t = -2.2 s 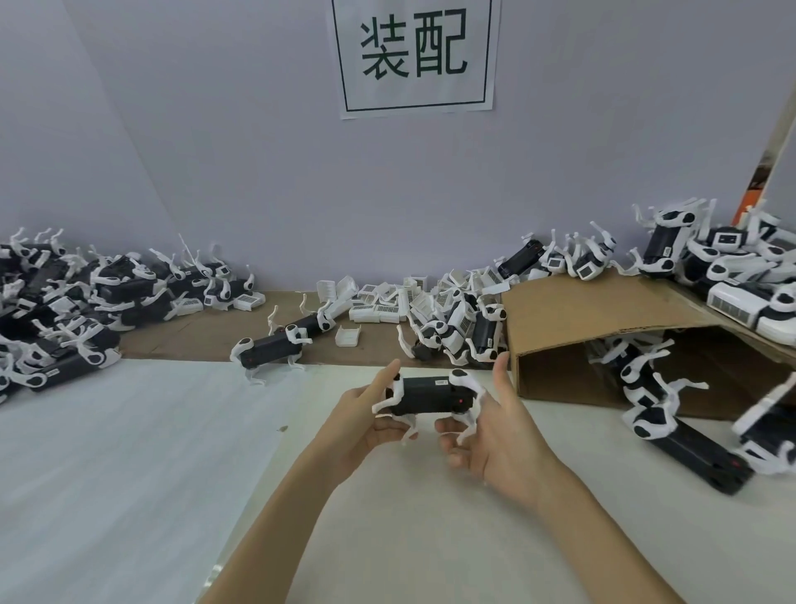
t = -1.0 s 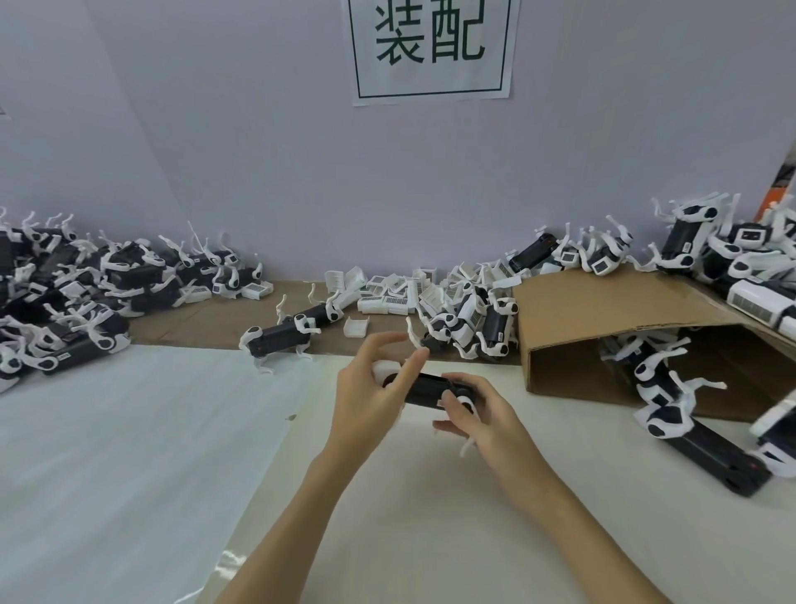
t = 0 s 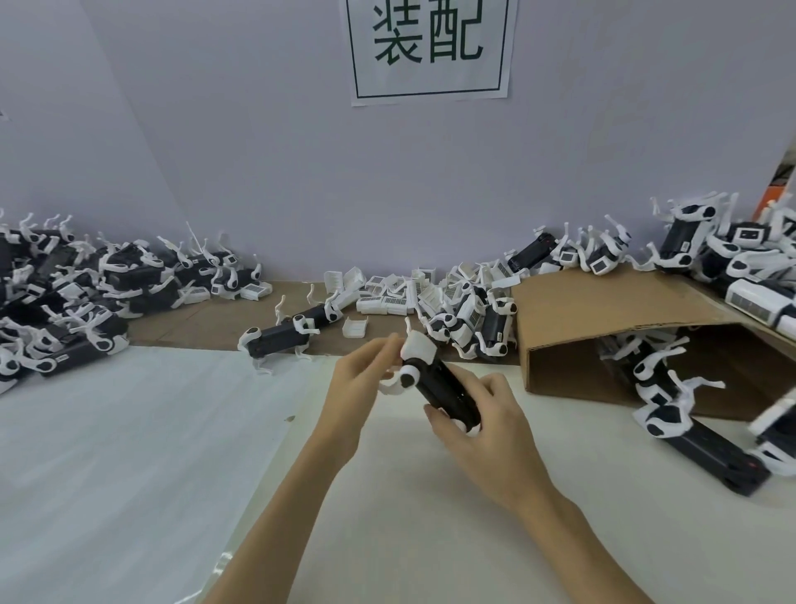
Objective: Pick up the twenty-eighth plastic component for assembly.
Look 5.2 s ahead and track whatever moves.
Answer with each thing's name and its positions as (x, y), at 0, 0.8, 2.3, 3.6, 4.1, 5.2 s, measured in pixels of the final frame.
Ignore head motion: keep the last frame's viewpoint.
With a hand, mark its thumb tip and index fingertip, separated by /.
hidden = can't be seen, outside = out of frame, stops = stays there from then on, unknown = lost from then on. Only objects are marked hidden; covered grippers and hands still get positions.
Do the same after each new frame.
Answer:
black and white robot dog toy: (439, 385) (425, 404) (370, 374) (439, 411) stops
white plastic battery cover: (354, 328) (354, 328) (427, 359) (442, 396) (445, 391) (436, 388)
left hand: (398, 333)/(420, 347) (409, 348)/(405, 383) (330, 368)/(343, 373) (409, 352)/(419, 367) (434, 364)/(433, 366) (411, 355)/(413, 375)
right hand: (431, 411)/(441, 362) (431, 398)/(437, 409) (421, 368)/(437, 343) (426, 415)/(433, 370) (425, 408)/(446, 359) (424, 420)/(432, 370)

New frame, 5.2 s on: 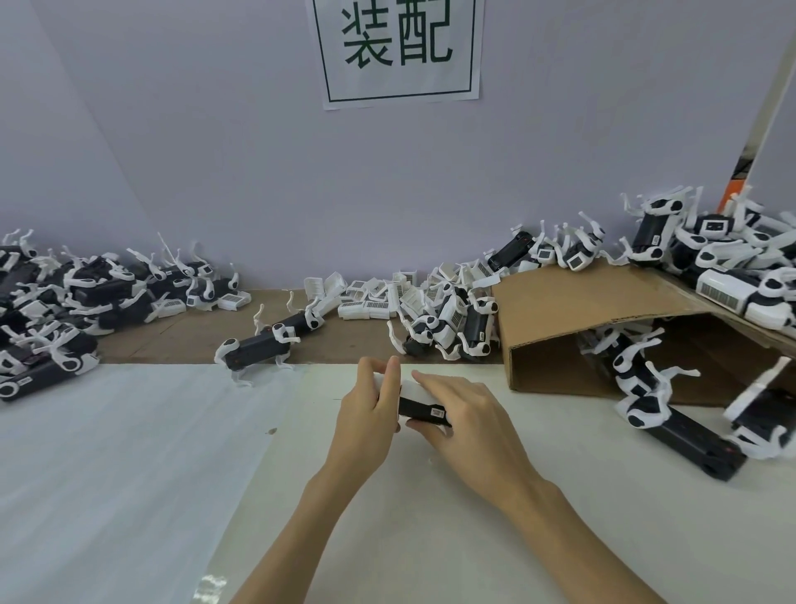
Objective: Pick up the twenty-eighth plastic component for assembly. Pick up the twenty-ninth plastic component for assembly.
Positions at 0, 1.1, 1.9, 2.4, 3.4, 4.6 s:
black and white robot dog toy: (422, 410) (430, 418) (416, 404) (424, 408) (411, 388) hidden
black and white robot dog toy: (255, 350) (255, 350) (255, 350) (255, 350) (255, 350) (279, 349)
white plastic battery cover: (419, 391) (432, 408) (424, 409) (435, 412) (412, 373) hidden
left hand: (393, 360)/(396, 379) (410, 380)/(416, 361) (414, 419)/(407, 383) (429, 414)/(417, 388) (357, 331)/(374, 338) (262, 361)/(261, 347)
right hand: (409, 425)/(415, 373) (437, 400)/(429, 422) (427, 418)/(426, 390) (424, 435)/(430, 399) (418, 385)/(423, 373) (464, 372)/(433, 384)

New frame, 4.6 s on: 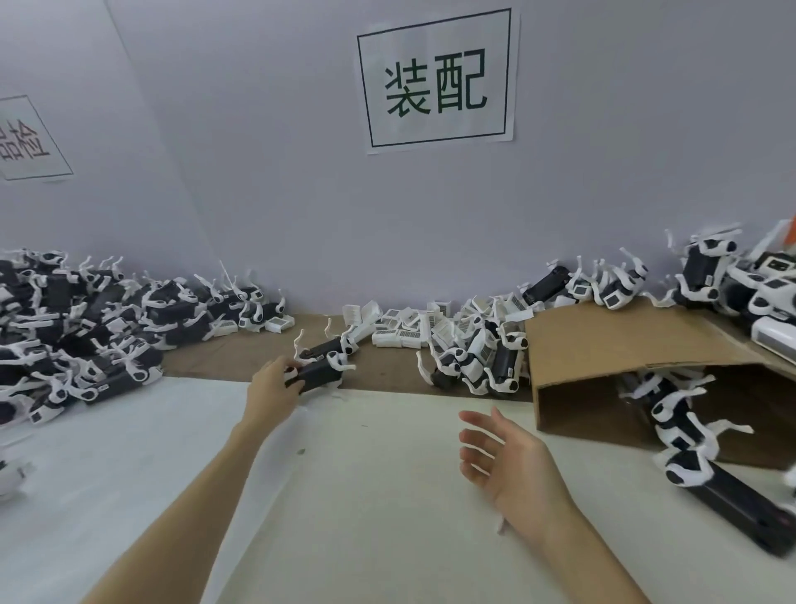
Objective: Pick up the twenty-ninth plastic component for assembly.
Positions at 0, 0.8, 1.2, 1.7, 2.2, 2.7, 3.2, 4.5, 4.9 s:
black and white robot dog toy: (313, 374) (453, 424) (454, 419) (417, 405) (449, 398) (414, 426) (388, 452) (389, 447) (425, 439)
left hand: (297, 384)/(297, 370) (422, 403)/(434, 410) (436, 422)/(432, 387) (430, 414)/(434, 406) (415, 401)/(415, 381) (380, 394)/(406, 398) (324, 372)/(383, 415) (327, 376)/(378, 417) (421, 409)/(415, 410)
right hand: (485, 410)/(454, 419) (482, 415)/(469, 421) (478, 410)/(474, 407) (461, 417)/(440, 426) (482, 414)/(481, 397) (428, 474)/(445, 416) (393, 496)/(406, 434) (401, 477)/(419, 428) (456, 422)/(450, 448)

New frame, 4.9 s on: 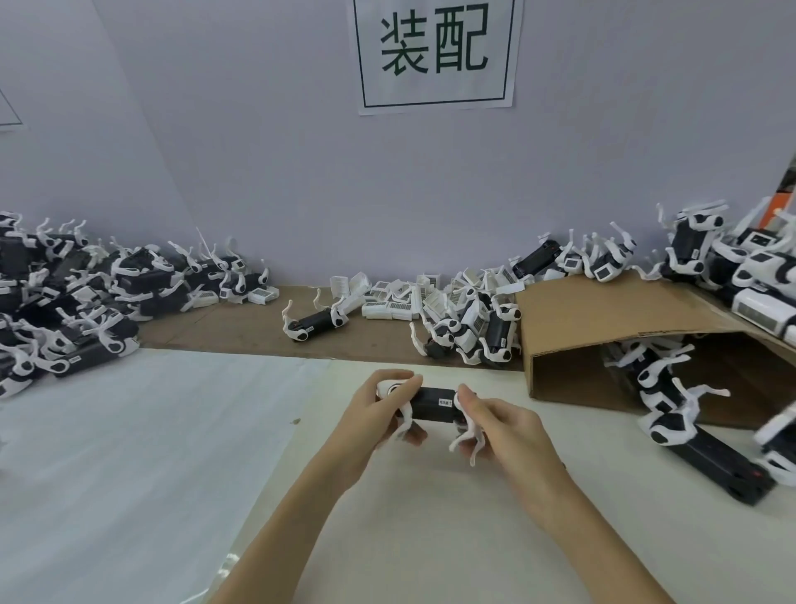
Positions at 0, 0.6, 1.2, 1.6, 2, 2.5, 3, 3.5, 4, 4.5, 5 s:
black and white robot dog toy: (430, 405) (349, 395) (354, 390) (368, 401) (403, 427) (420, 431) (426, 431) (424, 431) (435, 430) (451, 434) (448, 405)
white plastic battery cover: hidden hidden (395, 292) (431, 353) (476, 374) (437, 402) (425, 417) (424, 416) (439, 416) (454, 429) (456, 409)
left hand: (424, 376)/(415, 378) (299, 353)/(336, 383) (309, 354)/(341, 380) (324, 350)/(354, 382) (365, 355)/(395, 403) (372, 352)/(413, 398) (378, 352)/(413, 381) (380, 349)/(414, 383) (423, 367)/(428, 387) (439, 389)/(434, 367) (451, 411)/(435, 378)
right hand: (460, 388)/(452, 413) (390, 316)/(389, 304) (403, 291)/(410, 286) (441, 354)/(451, 350) (479, 384)/(485, 358) (442, 411)/(442, 381) (434, 421)/(417, 399) (424, 456)/(419, 396) (430, 449)/(427, 400) (452, 437)/(454, 426) (447, 418)/(453, 404)

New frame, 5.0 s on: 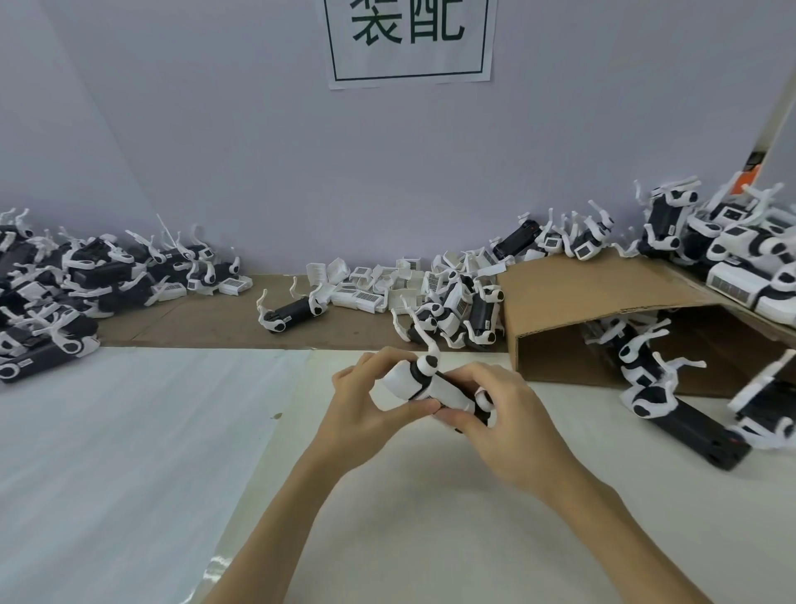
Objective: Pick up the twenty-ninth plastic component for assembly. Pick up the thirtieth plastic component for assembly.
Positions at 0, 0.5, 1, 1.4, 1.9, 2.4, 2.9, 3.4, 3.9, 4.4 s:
black and white robot dog toy: (437, 391) (440, 410) (426, 387) (442, 341) (611, 192) (595, 204) stops
black and white robot dog toy: (292, 313) (292, 313) (292, 313) (292, 313) (292, 313) (298, 306) (349, 315) (432, 370) (420, 363) (434, 380)
left hand: (441, 398)/(422, 365) (443, 394)/(428, 384) (412, 364)/(409, 366) (329, 334)/(382, 357) (376, 363)/(387, 393) (307, 327)/(304, 316) (335, 334)/(361, 325) (422, 383)/(420, 369) (405, 353)/(405, 354) (389, 375)/(407, 355)
right hand: (436, 405)/(441, 390) (450, 388)/(442, 413) (438, 400)/(434, 365) (471, 333)/(456, 369) (495, 327)/(461, 326) (477, 344)/(446, 341) (461, 346)/(434, 348) (452, 356)/(444, 357) (457, 346)/(438, 352) (459, 363)/(453, 347)

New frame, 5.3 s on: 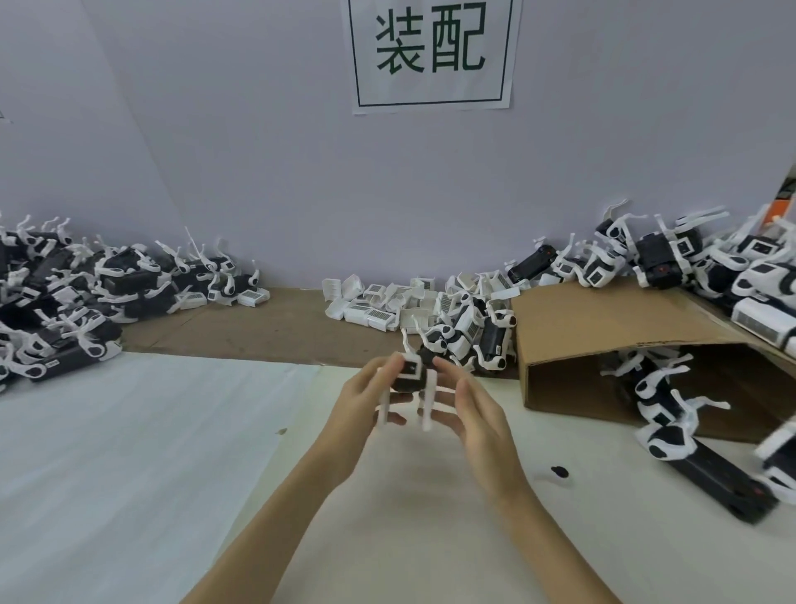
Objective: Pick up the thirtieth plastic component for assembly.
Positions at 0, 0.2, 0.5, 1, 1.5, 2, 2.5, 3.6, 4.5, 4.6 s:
black and white robot dog toy: (413, 375) (411, 375) (410, 373) (375, 410) (419, 406) (381, 388) (314, 368) (324, 375) (400, 410) (404, 410)
white plastic battery cover: hidden hidden hidden hidden hidden hidden hidden (397, 321) (471, 389) (466, 387)
white plastic battery cover: hidden hidden hidden hidden hidden hidden hidden (396, 350) (451, 430) (451, 430)
left hand: (397, 351)/(419, 363) (368, 340)/(425, 366) (359, 342)/(390, 360) (322, 347)/(364, 381) (446, 410)/(418, 363) (337, 331)/(380, 362) (271, 350)/(302, 365) (294, 348)/(311, 382) (365, 358)/(374, 392) (367, 360)/(375, 392)
right hand: (456, 381)/(432, 362) (448, 381)/(433, 375) (450, 380)/(433, 382) (385, 457)/(403, 394) (427, 434)/(436, 381) (402, 428)/(423, 379) (389, 345)/(382, 333) (403, 336)/(407, 317) (464, 394)/(470, 373) (460, 395)/(461, 367)

